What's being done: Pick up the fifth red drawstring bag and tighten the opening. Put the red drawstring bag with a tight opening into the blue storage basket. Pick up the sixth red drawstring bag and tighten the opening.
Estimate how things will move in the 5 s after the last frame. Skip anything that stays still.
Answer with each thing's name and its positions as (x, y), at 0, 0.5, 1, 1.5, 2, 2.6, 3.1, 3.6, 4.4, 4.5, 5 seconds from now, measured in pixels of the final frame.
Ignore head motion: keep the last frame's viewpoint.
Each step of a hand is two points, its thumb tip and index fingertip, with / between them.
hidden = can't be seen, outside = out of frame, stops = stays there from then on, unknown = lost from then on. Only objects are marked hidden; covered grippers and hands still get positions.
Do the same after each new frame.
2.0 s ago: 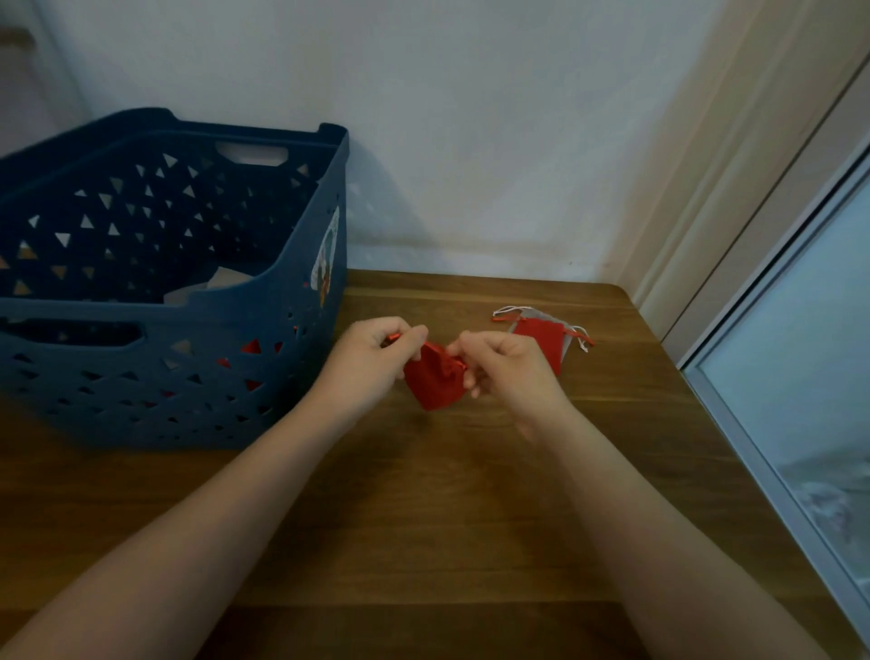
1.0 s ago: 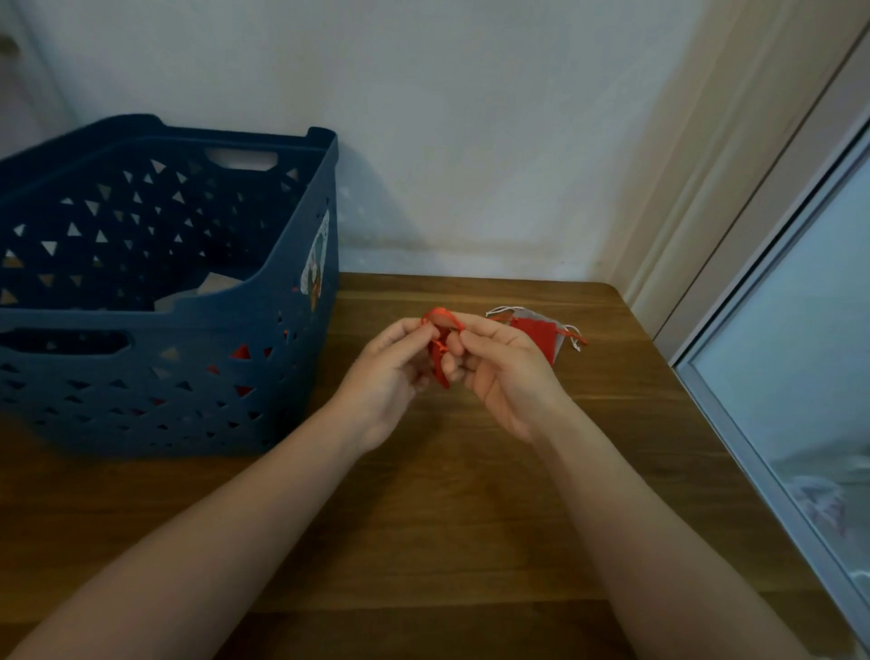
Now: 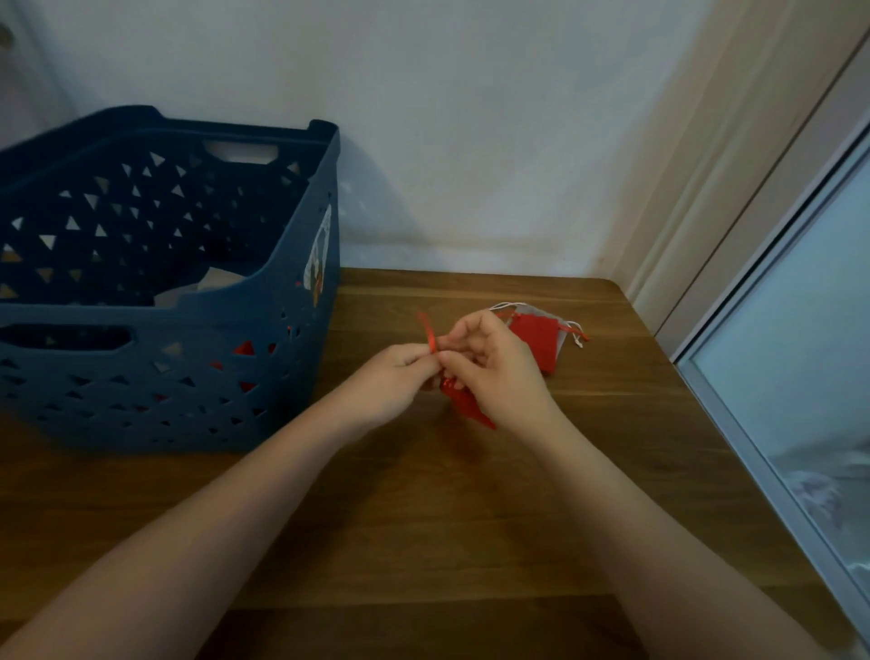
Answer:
red drawstring bag: (465, 401) (431, 417) (434, 412) (427, 391) (448, 376) (414, 341) (208, 178) hidden hidden hidden hidden
red drawstring bag: (536, 340) (536, 340) (536, 340) (536, 340) (536, 340) (536, 340) (536, 340) (536, 340) (524, 345) (523, 344) (430, 362)
left hand: (450, 347)/(450, 384) (435, 348)/(436, 380) (437, 360)/(444, 362) (437, 347)/(442, 334) (421, 348)/(425, 355) (418, 295)/(429, 301) (217, 131)/(238, 133) (434, 240)/(438, 238) (448, 338)/(455, 326) (447, 338)/(454, 325) (435, 326)/(433, 317)
right hand: (440, 352)/(448, 337) (434, 365)/(431, 359) (441, 356)/(433, 355) (447, 354)/(438, 363) (473, 357)/(478, 343) (420, 325)/(420, 287) (232, 160)/(210, 129) (443, 276)/(439, 276) (533, 338)/(549, 322) (532, 336)/(543, 327) (441, 343)/(438, 339)

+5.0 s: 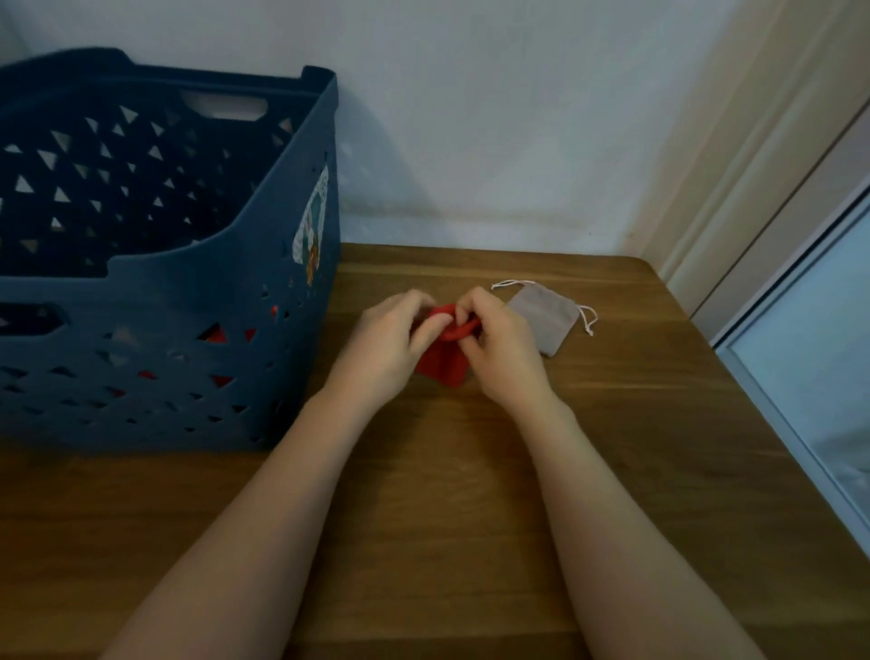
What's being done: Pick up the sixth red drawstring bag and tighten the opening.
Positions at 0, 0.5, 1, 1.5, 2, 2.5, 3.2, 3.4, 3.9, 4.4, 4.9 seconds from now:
red drawstring bag: (444, 351) (433, 389) (450, 366) (442, 410) (463, 393) (473, 394) (460, 385) (469, 376) (470, 381) (466, 400) (461, 398)
left hand: (448, 308)/(445, 298) (417, 302)/(413, 344) (390, 302)/(386, 319) (427, 307)/(446, 324) (451, 329)/(468, 346) (458, 336)/(467, 358) (437, 329)/(451, 359) (436, 330)/(454, 350) (450, 337)/(462, 345) (441, 343)/(447, 336) (447, 337)/(453, 323)
right hand: (455, 328)/(452, 323) (451, 340)/(474, 379) (553, 297)/(552, 318) (436, 350)/(427, 340) (481, 313)/(459, 308) (481, 320)/(468, 312) (446, 345)/(439, 351) (449, 344)/(444, 350) (457, 354)/(436, 333) (444, 351)/(445, 357) (449, 344)/(433, 332)

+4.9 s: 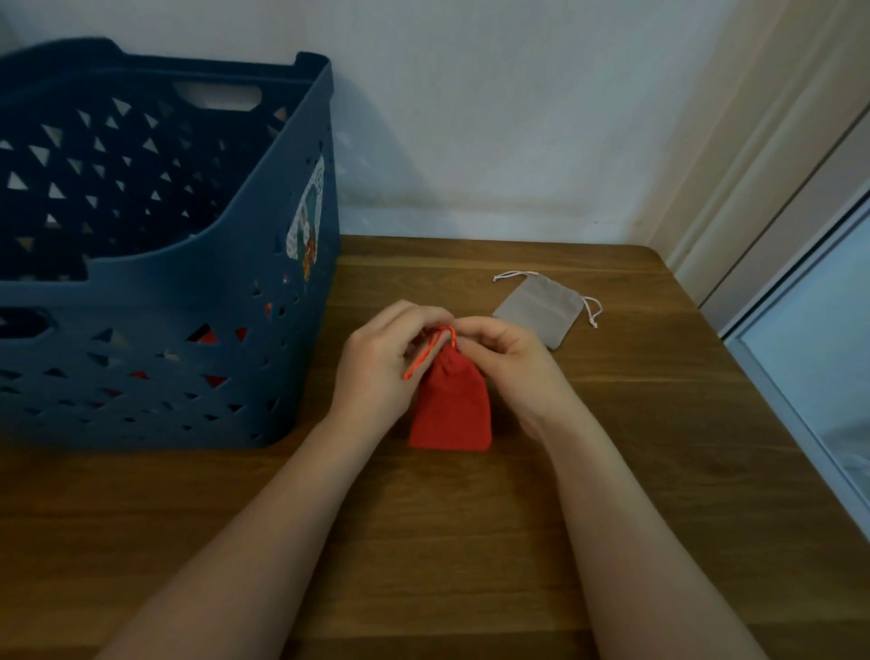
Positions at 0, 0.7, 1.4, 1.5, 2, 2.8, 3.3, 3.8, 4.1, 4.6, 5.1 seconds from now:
red drawstring bag: (451, 403) (435, 384) (443, 371) (444, 376) (429, 389) (442, 378) (453, 388) (442, 397) (436, 383) (450, 376) (449, 383)
left hand: (446, 332)/(452, 317) (443, 316)/(457, 334) (412, 304)/(428, 337) (407, 301)/(414, 337) (427, 298)/(436, 338) (445, 321)/(458, 340) (452, 335)/(460, 344) (449, 337)/(449, 362) (433, 332)/(439, 362) (449, 339)/(459, 343) (447, 336)/(453, 324)
right hand: (448, 339)/(431, 326) (449, 328)/(447, 330) (505, 299)/(499, 312) (519, 299)/(518, 312) (441, 326)/(423, 332) (462, 317)/(440, 311) (457, 324)/(442, 307) (450, 332)/(461, 273) (436, 348)/(431, 325) (449, 334)/(440, 325) (454, 334)/(438, 325)

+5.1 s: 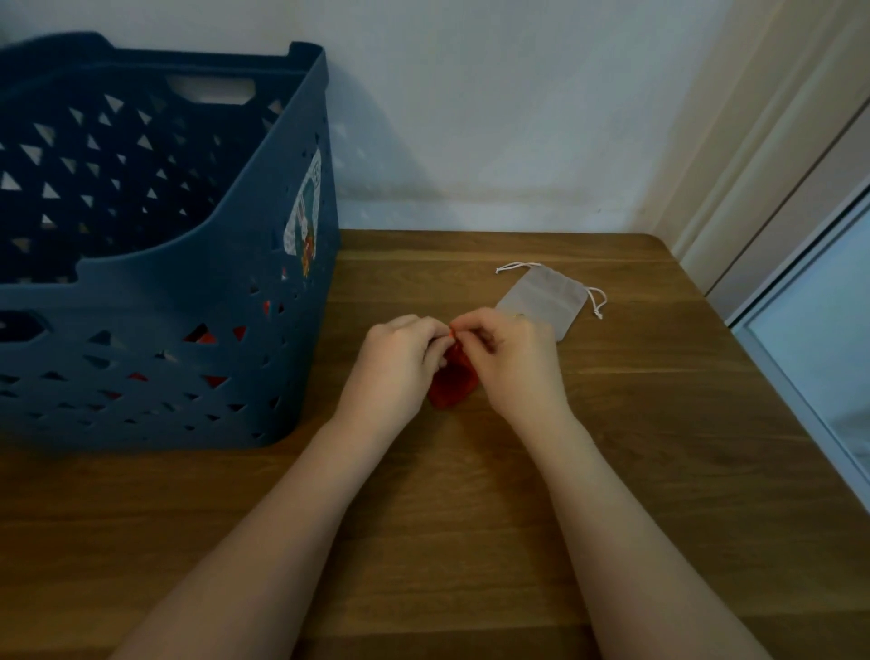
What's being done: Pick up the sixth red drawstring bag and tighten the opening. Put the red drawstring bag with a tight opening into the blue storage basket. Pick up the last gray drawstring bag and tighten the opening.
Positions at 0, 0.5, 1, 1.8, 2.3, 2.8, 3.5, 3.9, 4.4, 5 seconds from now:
red drawstring bag: (453, 378) (445, 366) (452, 358) (442, 341) (418, 137) (178, 209) hidden hidden hidden hidden
gray drawstring bag: (545, 301) (545, 301) (545, 301) (545, 301) (545, 301) (545, 301) (545, 301) (550, 300) (581, 235) (559, 284)
left hand: (449, 331)/(456, 318) (444, 327)/(453, 312) (458, 339)/(464, 325) (427, 306)/(431, 307) (413, 111)/(413, 93) outside/(53, 25) (494, 215)/(500, 234) (471, 269)/(479, 260) (474, 277)/(462, 298) (422, 239)/(431, 275)
right hand: (456, 328)/(441, 320) (456, 343)/(444, 348) (461, 337)/(445, 336) (480, 322)/(490, 303) (414, 157)/(401, 98) (142, 160)/(160, 154) (544, 268)/(540, 251) (537, 295)/(536, 292) (486, 295)/(487, 281) (536, 290)/(503, 284)

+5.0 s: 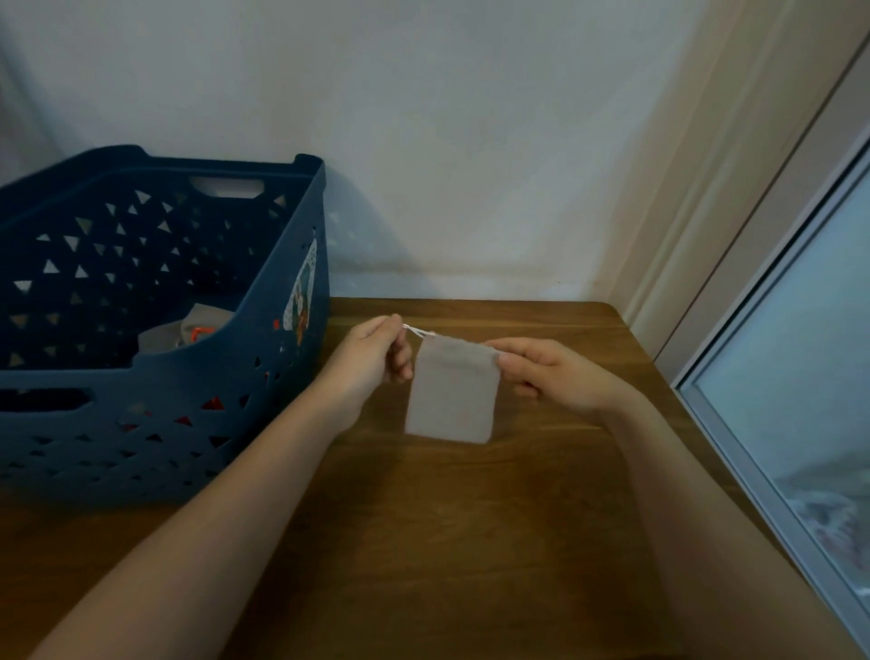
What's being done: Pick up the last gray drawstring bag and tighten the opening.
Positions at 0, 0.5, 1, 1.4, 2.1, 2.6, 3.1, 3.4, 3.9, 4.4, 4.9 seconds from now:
gray drawstring bag: (454, 389) (458, 357) (460, 388) (444, 395) (425, 414) (440, 411) (462, 450) (459, 428) (454, 430) (451, 424) (460, 454)
left hand: (400, 315)/(407, 346) (401, 320)/(402, 345) (377, 338)/(390, 336) (420, 281)/(438, 310) (460, 326)/(469, 342) (441, 334)/(451, 360) (473, 375)/(464, 388) (449, 348)/(455, 380) (440, 351)/(447, 386) (441, 367)/(448, 381) (438, 375)/(443, 374)
right hand: (496, 358)/(469, 352) (525, 310)/(521, 330) (553, 330)/(552, 334) (480, 302)/(461, 314) (466, 296)/(443, 311) (498, 323)/(490, 309) (430, 323)/(401, 309) (442, 341)/(419, 298) (438, 352)/(445, 363) (442, 378)/(431, 358) (441, 385)/(436, 391)

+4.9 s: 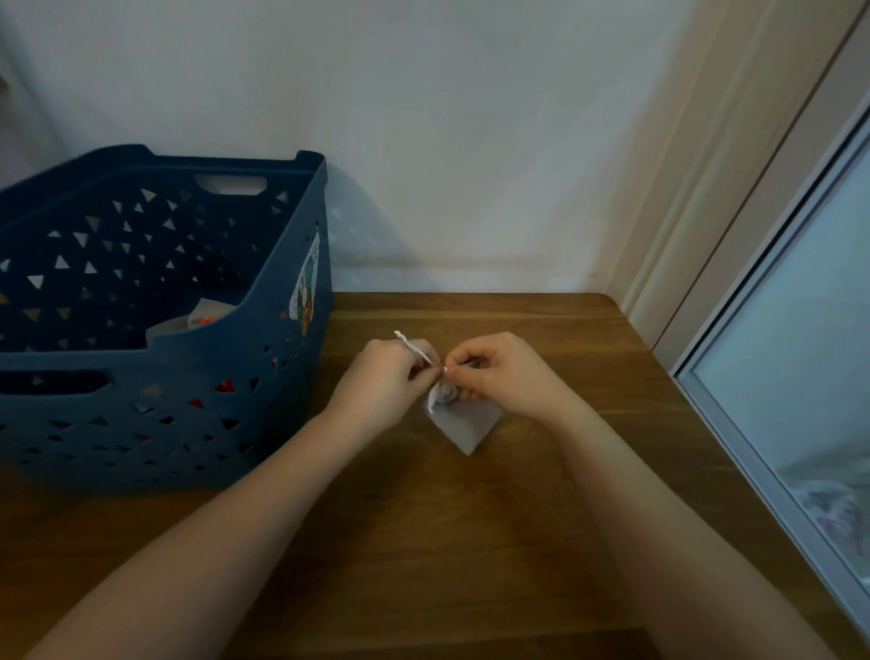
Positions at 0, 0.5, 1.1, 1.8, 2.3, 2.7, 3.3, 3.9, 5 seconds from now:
gray drawstring bag: (464, 418) (441, 384) (447, 392) (427, 408) (441, 391) (436, 415) (438, 404) (455, 440) (449, 422)
left hand: (441, 363)/(445, 362) (440, 352)/(435, 334) (431, 350)/(438, 350) (395, 342)/(412, 332) (390, 311)/(410, 312) (416, 294)/(422, 293) (444, 347)/(452, 365) (452, 360)/(453, 392) (424, 356)/(429, 387)
right hand: (443, 372)/(438, 377) (454, 341)/(437, 328) (439, 345)/(436, 351) (457, 303)/(469, 331) (459, 313)/(442, 328) (428, 362)/(420, 365) (442, 331)/(428, 336) (453, 311)/(443, 297) (435, 362)/(421, 370)

